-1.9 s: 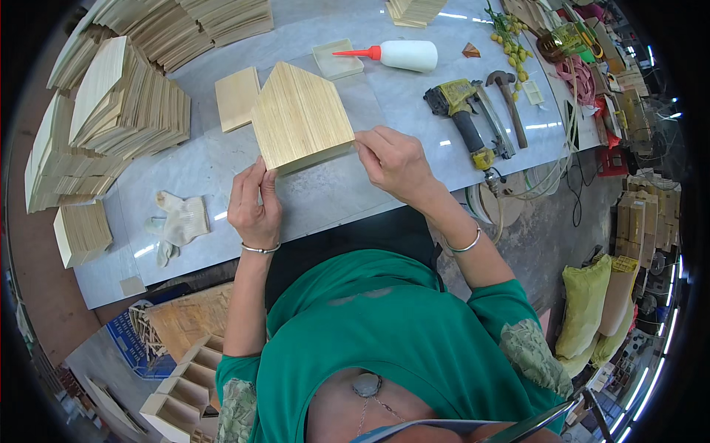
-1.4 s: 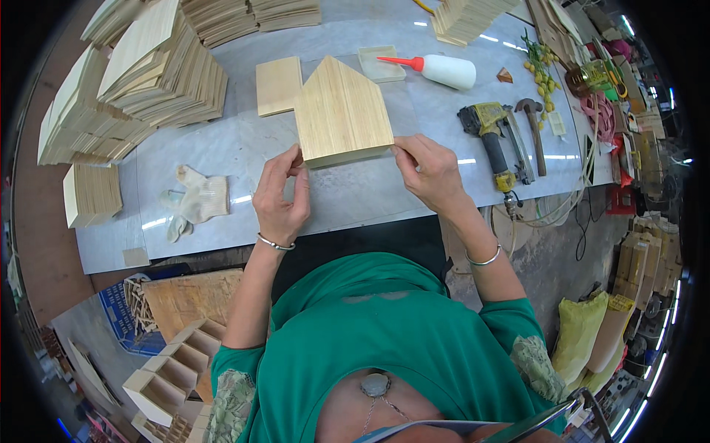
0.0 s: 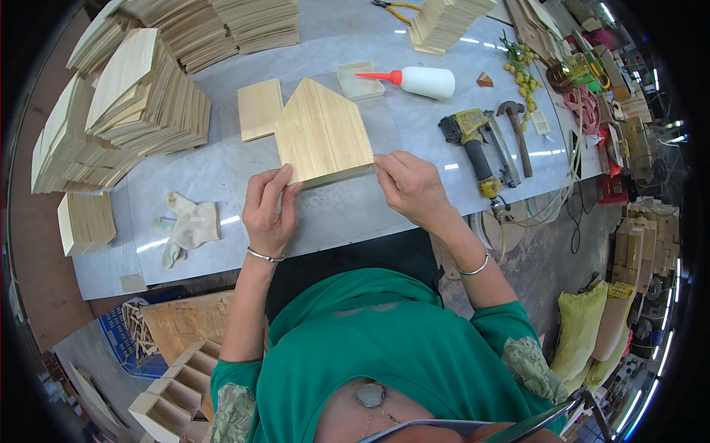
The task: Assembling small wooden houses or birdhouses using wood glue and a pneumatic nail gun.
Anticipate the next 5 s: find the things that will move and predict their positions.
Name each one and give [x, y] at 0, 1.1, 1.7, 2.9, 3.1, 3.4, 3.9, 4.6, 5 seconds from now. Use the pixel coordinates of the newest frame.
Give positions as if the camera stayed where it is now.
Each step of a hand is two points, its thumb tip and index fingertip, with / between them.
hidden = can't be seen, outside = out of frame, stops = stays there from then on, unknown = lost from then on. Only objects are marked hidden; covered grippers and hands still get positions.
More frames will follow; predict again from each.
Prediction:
yellow pneumatic nail gun: [475, 144] [475, 144] [475, 144] [494, 159] [456, 163] [442, 158] [439, 159] [395, 162] [369, 163]
right hand: [381, 168]/[378, 160] [373, 175]/[378, 174] [370, 164]/[380, 166] [492, 187]/[491, 172] [455, 207]/[460, 201] [439, 207]/[447, 202] [438, 209]/[444, 202] [401, 218]/[411, 208] [382, 224]/[391, 209]

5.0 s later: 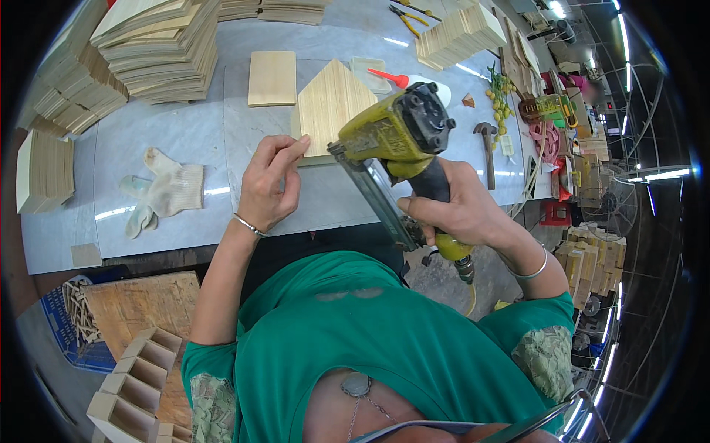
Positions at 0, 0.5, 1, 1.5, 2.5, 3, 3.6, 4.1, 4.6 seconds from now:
wooden house assembly: [331, 109] [328, 107] [329, 104] [336, 120] [336, 123] [337, 123] [336, 124] [337, 122] [331, 114]
yellow pneumatic nail gun: [406, 150] [381, 147] [381, 144] [423, 144] [430, 139] [429, 139] [432, 141] [433, 140] [432, 122]
left hand: [291, 165]/[307, 140] [285, 170]/[308, 141] [291, 166]/[310, 138] [307, 106]/[309, 95] [312, 104]/[320, 109] [314, 101]/[321, 108] [311, 103]/[322, 109] [316, 105]/[323, 110] [320, 127]/[310, 113]
right hand: [406, 205]/[407, 194] [388, 207]/[390, 196] [401, 202]/[394, 181] [429, 193]/[438, 190] [448, 190]/[454, 182] [449, 191]/[449, 176] [449, 192]/[453, 182] [448, 190]/[454, 184] [447, 177]/[456, 171]

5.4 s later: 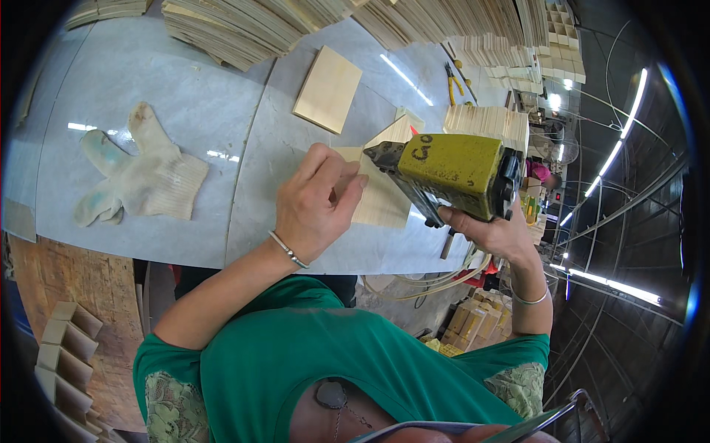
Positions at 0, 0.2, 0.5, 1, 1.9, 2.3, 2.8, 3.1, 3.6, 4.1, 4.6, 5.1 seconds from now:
wooden house assembly: [377, 185] [377, 188] [373, 186] [371, 171] [379, 175] [374, 170] [346, 163] [345, 182] [376, 193] stops
yellow pneumatic nail gun: [449, 179] [449, 180] [446, 182] [442, 216] [470, 228] [432, 217] [435, 229] stops
right hand: [444, 216]/[447, 200] [444, 215]/[447, 194] [448, 221]/[451, 199] [448, 253]/[454, 235] [456, 247]/[460, 240] [419, 230]/[439, 221] [410, 183]/[404, 165] [384, 196]/[365, 181] [377, 204]/[364, 190] stops

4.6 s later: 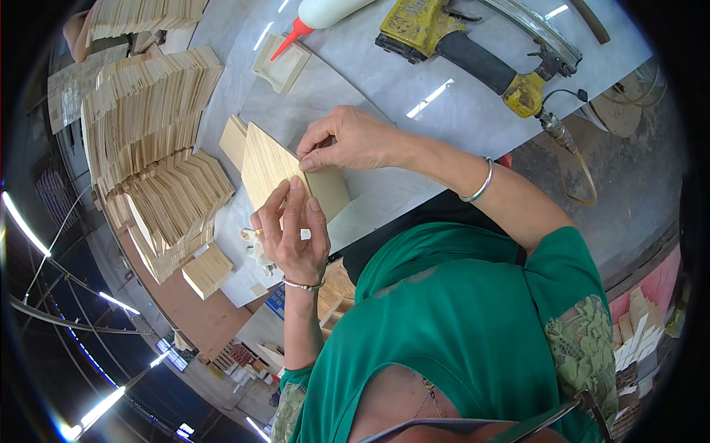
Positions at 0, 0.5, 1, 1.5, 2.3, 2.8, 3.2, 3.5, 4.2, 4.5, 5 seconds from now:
wooden house assembly: [284, 174] [283, 173] [287, 170] [274, 172] [277, 168] [277, 172] [276, 172] [277, 173] [282, 185] [319, 143] [317, 159]
yellow pneumatic nail gun: [460, 42] [460, 42] [460, 42] [452, 17] [291, 146] [296, 159] [314, 188] [310, 191] [482, 31] [470, 19] [481, 36]
left hand: [309, 201]/[298, 179] [308, 202]/[298, 180] [313, 196]/[304, 176] [321, 193]/[305, 172] [329, 194]/[304, 169] [317, 197]/[300, 179] [317, 197]/[298, 180] [317, 199]/[299, 180] [302, 209]/[262, 175] [286, 185]/[298, 161] [320, 225]/[276, 160]
right hand: [306, 168]/[304, 161] [305, 170]/[304, 164] [336, 122]/[335, 115] [492, 55]/outside [341, 207]/[369, 158] [344, 210]/[365, 164] [359, 242]/[371, 196] [356, 241]/[373, 199] [523, 54]/[507, 7] [487, 58]/outside outside

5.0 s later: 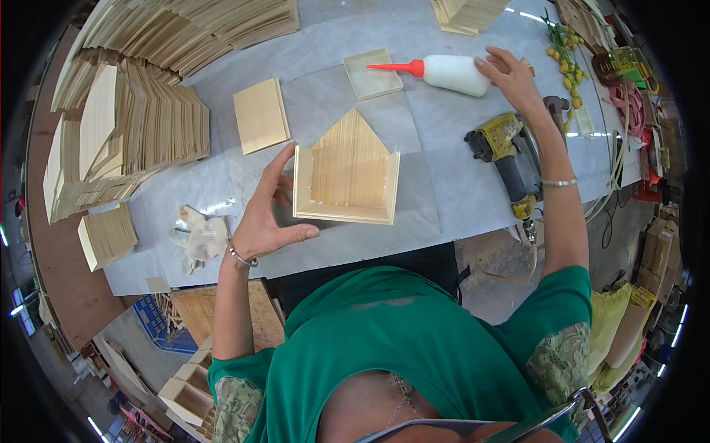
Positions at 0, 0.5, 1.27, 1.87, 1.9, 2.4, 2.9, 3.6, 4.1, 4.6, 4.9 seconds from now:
wooden house assembly: [347, 173] [335, 184] [326, 194] [325, 193] [325, 193] [326, 196] [328, 196] [322, 196] [327, 192] stops
white glue bottle with red nozzle: [448, 73] [470, 76] [348, 212] [312, 242] [311, 242] [292, 225] [286, 179] [281, 249] [313, 257] [375, 260] [428, 256]
left hand: [320, 237]/[293, 150] [327, 234]/[299, 159] [331, 231]/[301, 155] [333, 232]/[302, 155] [333, 232]/[302, 155] [332, 232]/[301, 158] [332, 234]/[302, 158] [333, 232]/[301, 158] [331, 230]/[300, 155] stops
right hand: [476, 61]/[486, 51] [479, 81]/[488, 65] [420, 176]/[437, 98] [405, 206]/[431, 105] [405, 205]/[431, 104] [399, 178]/[427, 81] [397, 125]/[421, 47] [402, 191]/[427, 97] [433, 198]/[458, 108] [484, 206]/[510, 122] [514, 215]/[539, 135]

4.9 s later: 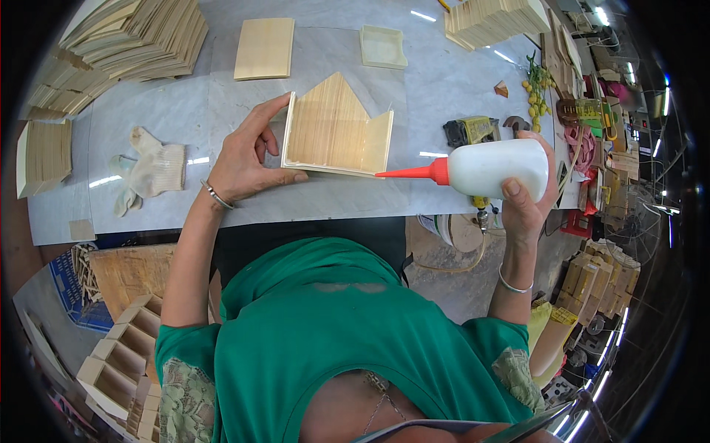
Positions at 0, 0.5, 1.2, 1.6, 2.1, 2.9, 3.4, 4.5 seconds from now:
white glue bottle with red nozzle: [488, 169] [499, 165] [513, 115] [493, 71] [451, 67] [454, 74] stops
house-shaped wooden panel: hidden hidden hidden hidden hidden outside [93, 42] [354, 121]
left hand: [302, 182]/[290, 99] [301, 182]/[289, 99] [300, 186]/[288, 103] [288, 184]/[271, 109] [211, 146]/[186, 102] unknown
right hand: [506, 181]/[526, 131] [509, 179]/[527, 133] [511, 130]/[528, 98] [503, 76]/[494, 66] [460, 58]/[447, 66] [479, 131]/[482, 122] [435, 153]/[435, 134] [401, 154]/[390, 142]

